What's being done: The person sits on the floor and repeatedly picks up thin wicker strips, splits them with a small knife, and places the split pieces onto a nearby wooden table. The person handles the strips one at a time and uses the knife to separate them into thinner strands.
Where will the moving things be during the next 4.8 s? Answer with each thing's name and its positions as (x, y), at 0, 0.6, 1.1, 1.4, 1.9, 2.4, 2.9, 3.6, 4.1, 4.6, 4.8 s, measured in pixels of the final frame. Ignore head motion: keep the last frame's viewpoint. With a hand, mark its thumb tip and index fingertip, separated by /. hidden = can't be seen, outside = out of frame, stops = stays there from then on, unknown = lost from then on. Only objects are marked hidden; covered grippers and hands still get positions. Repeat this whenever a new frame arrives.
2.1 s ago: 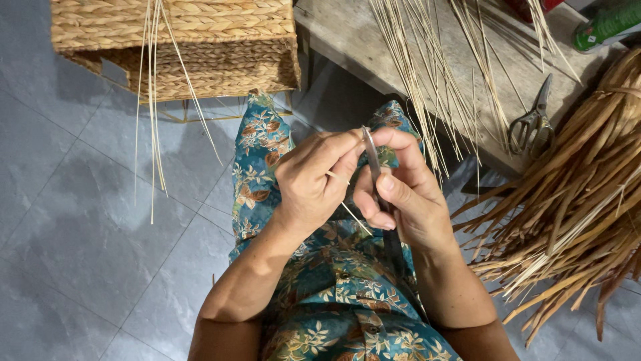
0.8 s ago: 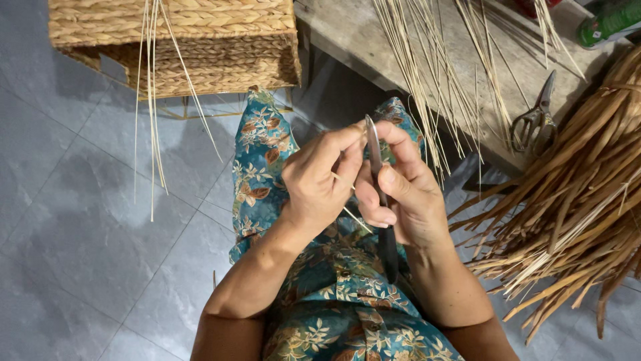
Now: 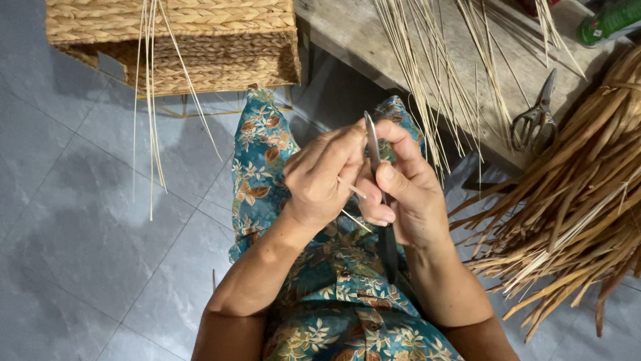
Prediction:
small black-handled knife: (383, 197) (389, 193) (388, 196) (383, 207) (421, 214) hidden hidden hidden hidden (400, 192) (394, 195)
thin pale wicker strip: (353, 217) (353, 209) (353, 203) (356, 187) (274, 150) (311, 218) (282, 206) (467, 81) hidden hidden hidden
thin pale wicker strip: (349, 187) (348, 174) (329, 154) (313, 160) (212, 124) (249, 144) (258, 159) (297, 141) (345, 112) (373, 135) (372, 142)
left hand: (359, 137)/(358, 121) (361, 137)/(366, 124) (361, 143)/(355, 108) (350, 126)/(349, 125) (27, 168)/(80, 193) (112, 224)/(151, 222) (99, 248)/(125, 195) (258, 95)/(282, 85) (318, 119)/(322, 107) (362, 143)/(368, 126) (362, 148)/(365, 136)
right hand: (385, 170)/(373, 130) (394, 163)/(384, 128) (383, 157)/(377, 126) (363, 154)/(358, 131) (402, 158)/(399, 146) (412, 233)/(419, 172) (360, 224)/(386, 167) (459, 80)/(457, 85) (469, 42)/(453, 48) (404, 175)/(390, 131) (396, 174)/(382, 138)

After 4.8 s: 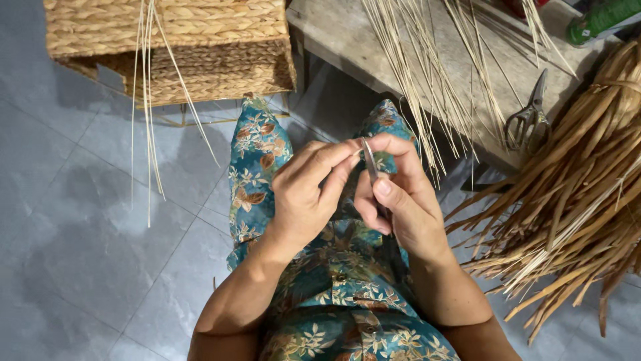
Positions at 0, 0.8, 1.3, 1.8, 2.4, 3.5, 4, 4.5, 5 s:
small black-handled knife: (382, 201) (375, 202) (370, 198) (371, 196) (368, 210) (369, 172) (383, 160) (372, 184) (369, 201)
thin pale wicker strip: (359, 149) (352, 151) (351, 150) (350, 148) (308, 140) (320, 162) (346, 157) (328, 176) (339, 149)
left hand: (350, 155)/(351, 143) (342, 160)/(346, 145) (339, 155)/(342, 142) (340, 155)/(334, 126) (251, 111)/(257, 112) (311, 133)/(309, 124) (233, 128)/(236, 115) (336, 143)/(336, 128) (339, 145)/(339, 131)
right hand: (382, 180)/(369, 145) (374, 183)/(363, 147) (365, 173)/(356, 144) (361, 166)/(352, 141) (338, 158)/(336, 147) (328, 172)/(327, 164) (348, 156)/(346, 152) (388, 154)/(351, 122) (378, 170)/(359, 136)

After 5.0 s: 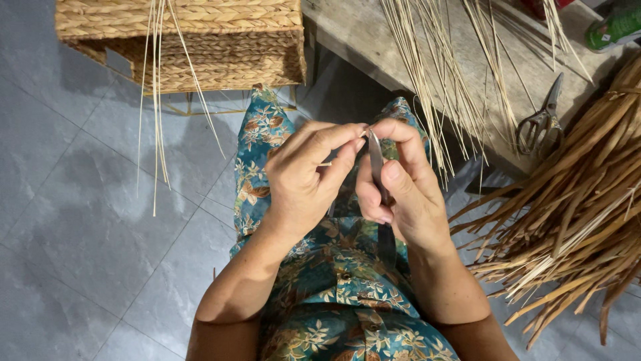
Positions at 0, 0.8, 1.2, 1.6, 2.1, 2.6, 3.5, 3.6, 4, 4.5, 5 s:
small black-handled knife: (383, 197) (381, 197) (381, 196) (384, 193) (383, 194) (376, 211) (382, 216) (381, 213) (401, 195) (434, 167) (482, 125)
thin pale wicker strip: (356, 142) (360, 143) (364, 139) (366, 138) (358, 138) (347, 156) (188, 109) (179, 102) (288, 102) (343, 134) (454, 108)
left hand: (355, 139)/(357, 124) (358, 141)/(357, 129) (359, 143)/(357, 131) (360, 139)/(361, 128) (360, 134)/(360, 122) (334, 108)/(332, 110) (54, 73)/(97, 77) (24, 76)/(71, 75) (212, 44)/(221, 54) (250, 6)/(241, 7) (347, 170)/(352, 148)
right hand: (394, 166)/(376, 131) (391, 164)/(377, 134) (389, 160)/(378, 135) (393, 155)/(382, 129) (385, 150)/(375, 130) (351, 154)/(344, 141) (360, 156)/(356, 154) (369, 151)/(362, 148) (322, 171)/(327, 131) (337, 127)/(330, 135) (509, 82)/(487, 95)

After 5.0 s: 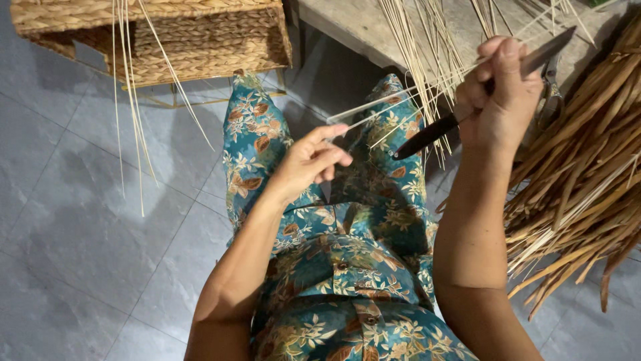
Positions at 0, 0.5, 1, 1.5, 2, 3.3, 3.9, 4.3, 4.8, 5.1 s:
small black-handled knife: (483, 95) (557, 109) (532, 101) (519, 68) (509, 41) (461, 168) (430, 198) (400, 196) (361, 193) hidden
thin pale wicker strip: (451, 78) (539, 86) (481, 39) hidden hidden hidden hidden hidden hidden hidden
thin pale wicker strip: hidden hidden hidden hidden (481, 22) (370, 68) (246, 59) (297, 81) (303, 98) (379, 100)
left hand: (339, 153)/(344, 129) (287, 129)/(301, 129) (330, 149)/(338, 128) (333, 140)/(338, 125) (335, 137)/(340, 123) (349, 129)/(356, 109) (252, 57)/(259, 43) (309, 94)/(313, 77) (302, 78)/(306, 62) (311, 101)/(306, 68)
right hand: (513, 44)/(488, 61) (602, 46)/(576, 64) (482, 43)/(482, 47) (474, 29)/(482, 33) (493, 40)/(503, 45) (422, 135)/(415, 136) (398, 174)/(394, 176) (375, 169)/(368, 154) (327, 183)/(329, 193) (388, 135)/(385, 142)

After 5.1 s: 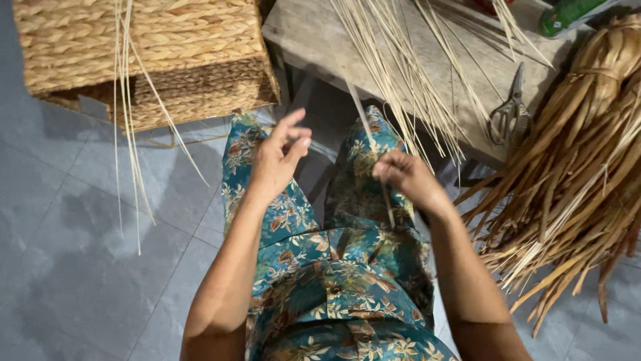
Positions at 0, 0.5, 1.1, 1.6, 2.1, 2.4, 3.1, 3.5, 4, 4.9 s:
small black-handled knife: hidden hidden hidden (473, 75) (482, 105) (500, 111) (433, 198) (412, 227) hidden hidden
thin pale wicker strip: (369, 135) (400, 100) hidden hidden hidden hidden hidden hidden hidden hidden
thin pale wicker strip: hidden hidden hidden (453, 40) (458, 43) (460, 62) (365, 133) (314, 123) (399, 119) hidden
bunch of split wicker strands: (413, 75) (413, 75) (421, 64) (419, 66) (419, 66) (419, 66) (419, 66) (419, 66) (419, 66) (408, 52)
left hand: (307, 140)/(301, 112) (316, 163)/(319, 151) (322, 165)/(326, 153) (326, 166)/(329, 154) (327, 166)/(329, 155) (326, 167)/(328, 155) (338, 157)/(342, 139) (322, 133)/(324, 122) (305, 148)/(307, 133) (312, 160)/(315, 152)
right hand: (379, 167)/(377, 173) (400, 114)/(408, 118) (426, 95)/(429, 96) (460, 72)/(473, 76) (468, 71)/(477, 70) (481, 77)/(474, 79) (395, 171)/(392, 170) (373, 205)/(372, 206) (409, 137)/(406, 139) (410, 78)/(408, 73)

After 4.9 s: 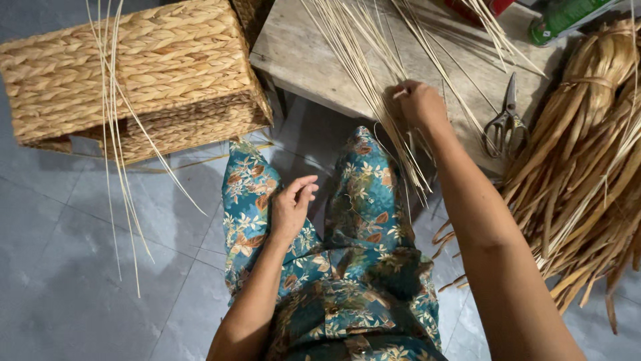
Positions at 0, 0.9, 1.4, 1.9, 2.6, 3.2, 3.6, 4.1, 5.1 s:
small black-handled knife: hidden hidden (475, 100) (477, 97) (480, 136) (492, 159) (459, 180) (430, 198) (395, 245)
bunch of split wicker strands: (396, 75) (359, 59) (365, 90) stops
thin pale wicker strip: hidden hidden hidden hidden (458, 76) (461, 119) (422, 125) (379, 138) (344, 191)
left hand: (310, 186)/(313, 178) (314, 186)/(317, 178) (318, 187)/(322, 180) (319, 184)/(324, 177) (319, 192)/(321, 184) (318, 191)/(320, 183) (325, 186)/(329, 178) (345, 179)/(349, 164) (327, 213)/(338, 208)
right hand: (401, 96)/(398, 90) (374, 92)/(386, 92) (451, 91)/(464, 98) (451, 90)/(483, 94) (468, 101)/(472, 102) (472, 129)/(465, 127) (437, 153)/(433, 152) (401, 169)/(397, 169) (379, 223)/(370, 185)

